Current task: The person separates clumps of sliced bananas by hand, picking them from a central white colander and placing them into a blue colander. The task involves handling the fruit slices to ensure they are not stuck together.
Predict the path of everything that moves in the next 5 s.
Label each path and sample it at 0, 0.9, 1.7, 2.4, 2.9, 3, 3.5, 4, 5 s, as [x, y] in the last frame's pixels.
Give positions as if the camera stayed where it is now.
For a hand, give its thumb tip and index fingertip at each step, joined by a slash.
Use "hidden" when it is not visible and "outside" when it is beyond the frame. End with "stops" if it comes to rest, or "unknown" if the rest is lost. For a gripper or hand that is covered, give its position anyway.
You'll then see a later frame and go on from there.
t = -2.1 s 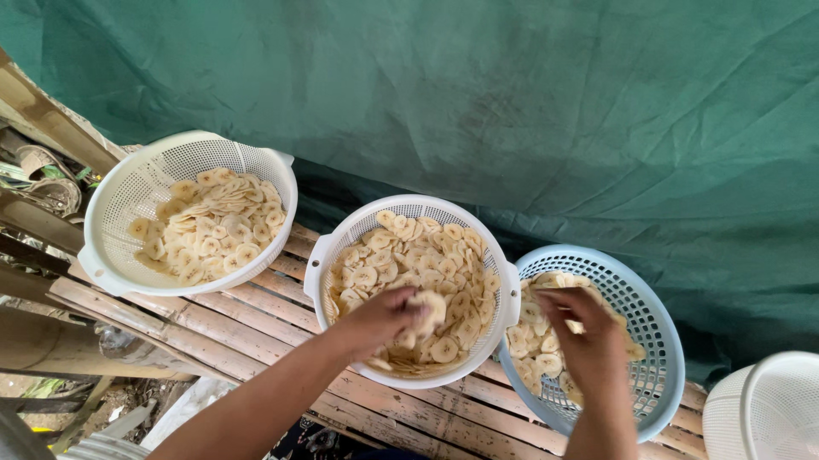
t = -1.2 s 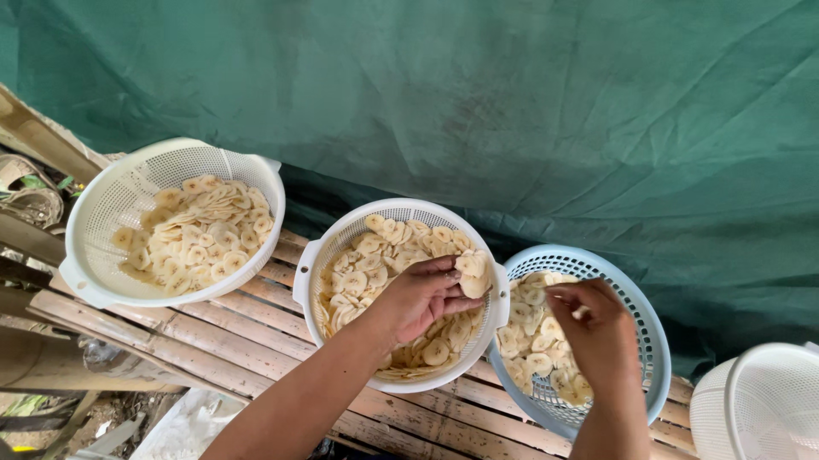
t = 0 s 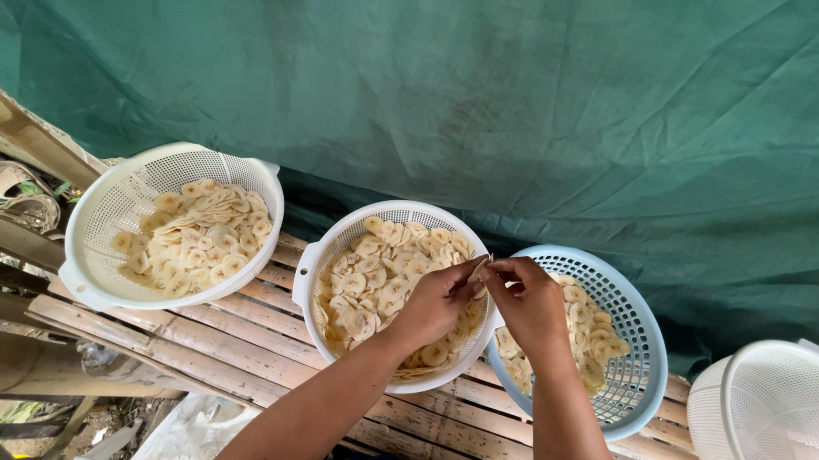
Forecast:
small clump of banana slices: [480, 272] [487, 271] [477, 275] [468, 267] [460, 271] [463, 275] [471, 278] [458, 269] [478, 293]
left hand: [482, 282]/[488, 261] [472, 283]/[491, 264] [471, 276]/[482, 265] [460, 261]/[468, 256] [469, 273]/[476, 271] [470, 278]/[475, 270] [475, 283]/[478, 271] [469, 273]/[468, 262] [478, 296]/[493, 284]
right hand: [485, 272]/[491, 264] [488, 285]/[498, 267] [509, 285]/[518, 271] [540, 303]/[541, 290] [479, 281]/[491, 275] [482, 279]/[493, 271] [497, 286]/[495, 266] [536, 287]/[542, 277] [541, 289]/[543, 275]

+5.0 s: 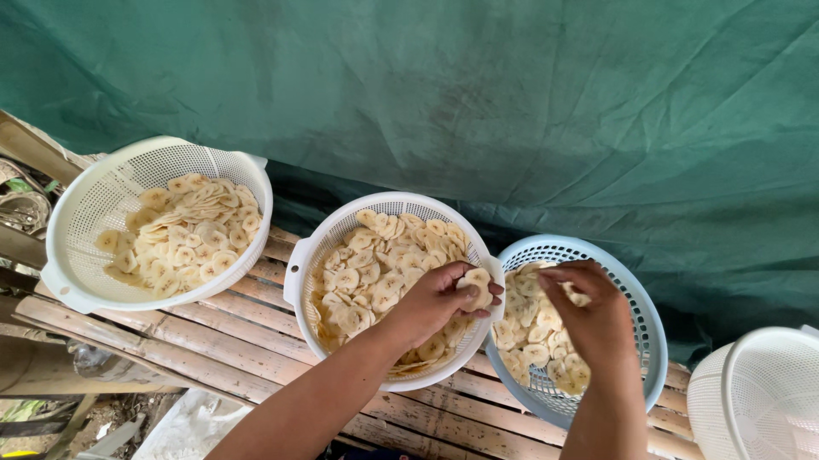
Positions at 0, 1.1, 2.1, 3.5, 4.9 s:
left hand: [476, 291]/[491, 278] [470, 292]/[484, 274] [469, 280]/[472, 273] [473, 287]/[480, 273] [434, 312]/[469, 311]
right hand: [540, 282]/[541, 267] [485, 298]/[487, 277] [485, 285]/[489, 275] [568, 277]/[569, 269] [594, 268]/[592, 265]

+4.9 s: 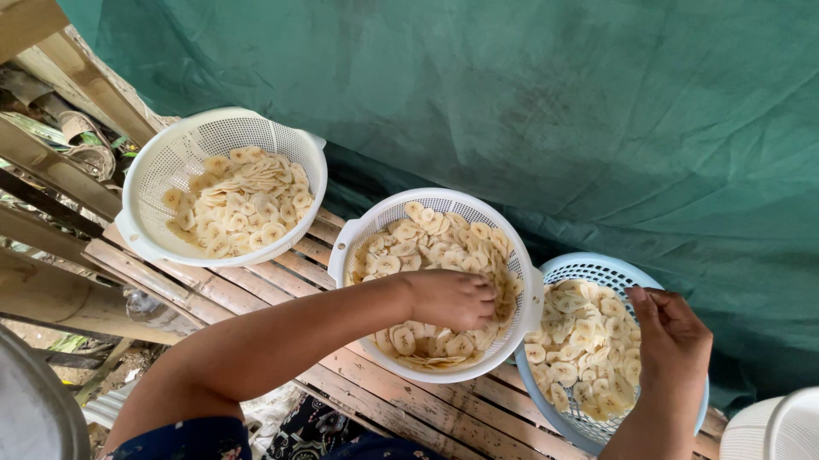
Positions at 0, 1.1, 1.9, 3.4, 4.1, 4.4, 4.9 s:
left hand: [464, 313]/[499, 317] [518, 261]/[521, 261] [529, 276]/[520, 268] [498, 287]/[477, 245] [500, 279]/[493, 229] [491, 259]/[488, 239] [478, 230]/[496, 235]
right hand: [638, 292]/[636, 289] [617, 295]/[626, 293] [628, 292]/[647, 279] [609, 289]/[608, 280] [597, 289]/[595, 279] [597, 291]/[594, 279] [517, 279]/[526, 244]

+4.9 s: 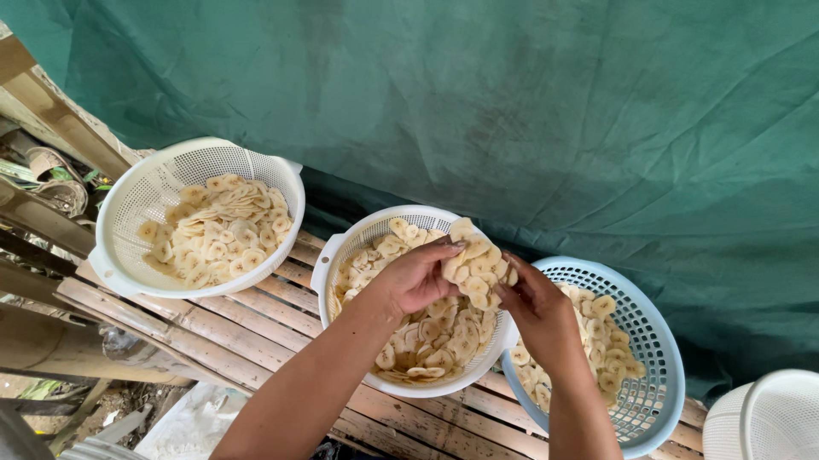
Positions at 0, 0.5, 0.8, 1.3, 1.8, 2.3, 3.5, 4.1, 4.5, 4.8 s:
large clump of banana slices: [477, 264] [468, 263] [473, 262] [473, 269] [480, 277] [486, 288] [477, 280] [483, 290] [480, 288] [478, 282]
left hand: [457, 245]/[475, 248] [469, 255]/[477, 236] [470, 248]/[478, 244] [457, 274]/[479, 242] [466, 276]/[477, 247] [474, 294]/[496, 254] [472, 281]/[484, 250] [480, 281]/[492, 255] stops
right hand: [497, 289]/[504, 255] [483, 290]/[488, 251] [474, 281]/[482, 263] [481, 286]/[481, 266] [503, 266]/[503, 253] [587, 280]/[592, 269] [489, 283]/[488, 267] [545, 270]/[545, 258] [500, 285]/[501, 273] [492, 301]/[500, 273]

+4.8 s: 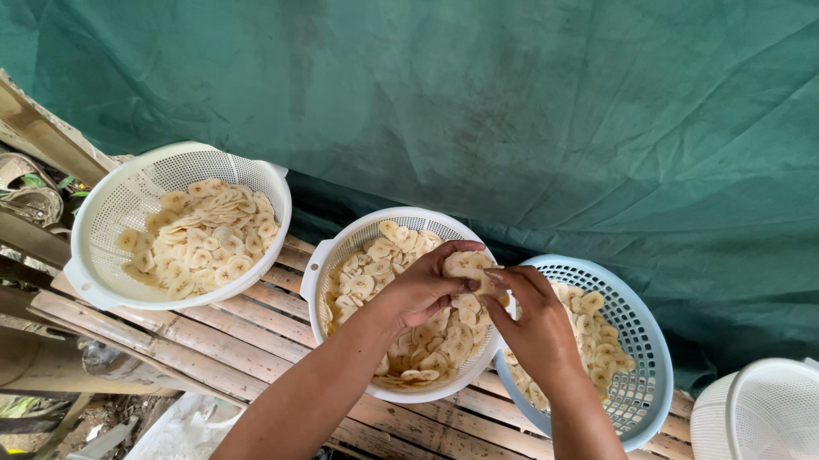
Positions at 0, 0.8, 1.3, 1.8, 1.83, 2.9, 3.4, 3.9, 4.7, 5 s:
large clump of banana slices: [471, 281] [476, 283] [473, 281] [466, 265] [465, 265] [464, 268] [472, 281] [477, 283] [479, 285] [474, 267]
left hand: [475, 284]/[482, 250] [478, 283]/[480, 248] [472, 272]/[475, 247] [459, 271]/[454, 228] [459, 271]/[453, 228] [466, 283]/[467, 235] [471, 274]/[473, 241] [477, 271]/[478, 242] [469, 284]/[477, 242] [457, 261]/[467, 257]
right hand: [486, 299]/[493, 271] [574, 284]/[578, 279] [526, 277]/[527, 259] [585, 296]/[594, 303] [585, 296]/[597, 299] [481, 283]/[482, 266] [496, 272]/[493, 261] [573, 278]/[578, 260] [611, 286]/[618, 273] [526, 299]/[536, 268]

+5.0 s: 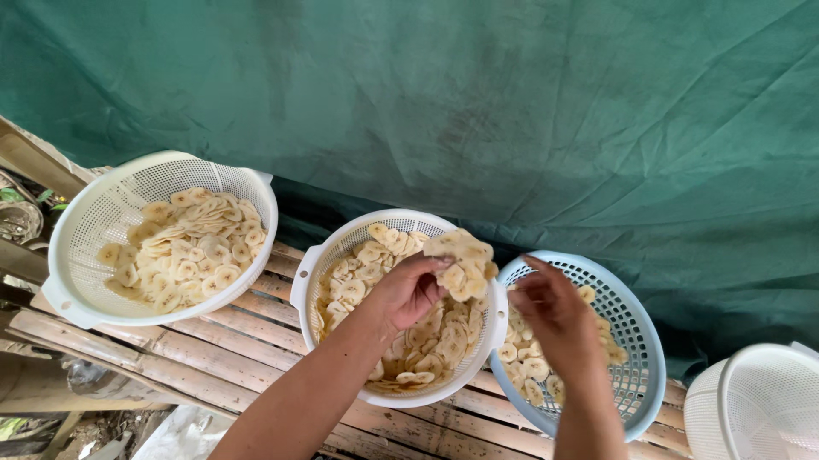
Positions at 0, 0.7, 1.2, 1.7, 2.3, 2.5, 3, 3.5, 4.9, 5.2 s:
large clump of banana slices: [462, 263] [462, 271] [469, 269] [472, 273] [477, 275] [478, 276] [476, 268] [477, 271] [488, 280] [490, 282]
left hand: [445, 258]/[454, 253] [452, 277]/[457, 254] [472, 279]/[465, 243] [479, 288]/[470, 253] [477, 293]/[471, 250] [475, 291]/[473, 249] [478, 282]/[470, 248] [467, 274]/[472, 247] [482, 299]/[488, 255] [483, 302]/[488, 255]
right hand: [514, 293]/[523, 261] [500, 266]/[498, 246] [538, 282]/[542, 256] [508, 290]/[512, 264] [551, 295]/[556, 274] [590, 292]/[596, 281] [498, 308]/[509, 285] [624, 315]/[638, 292] [524, 284]/[528, 275] [572, 282]/[585, 279]

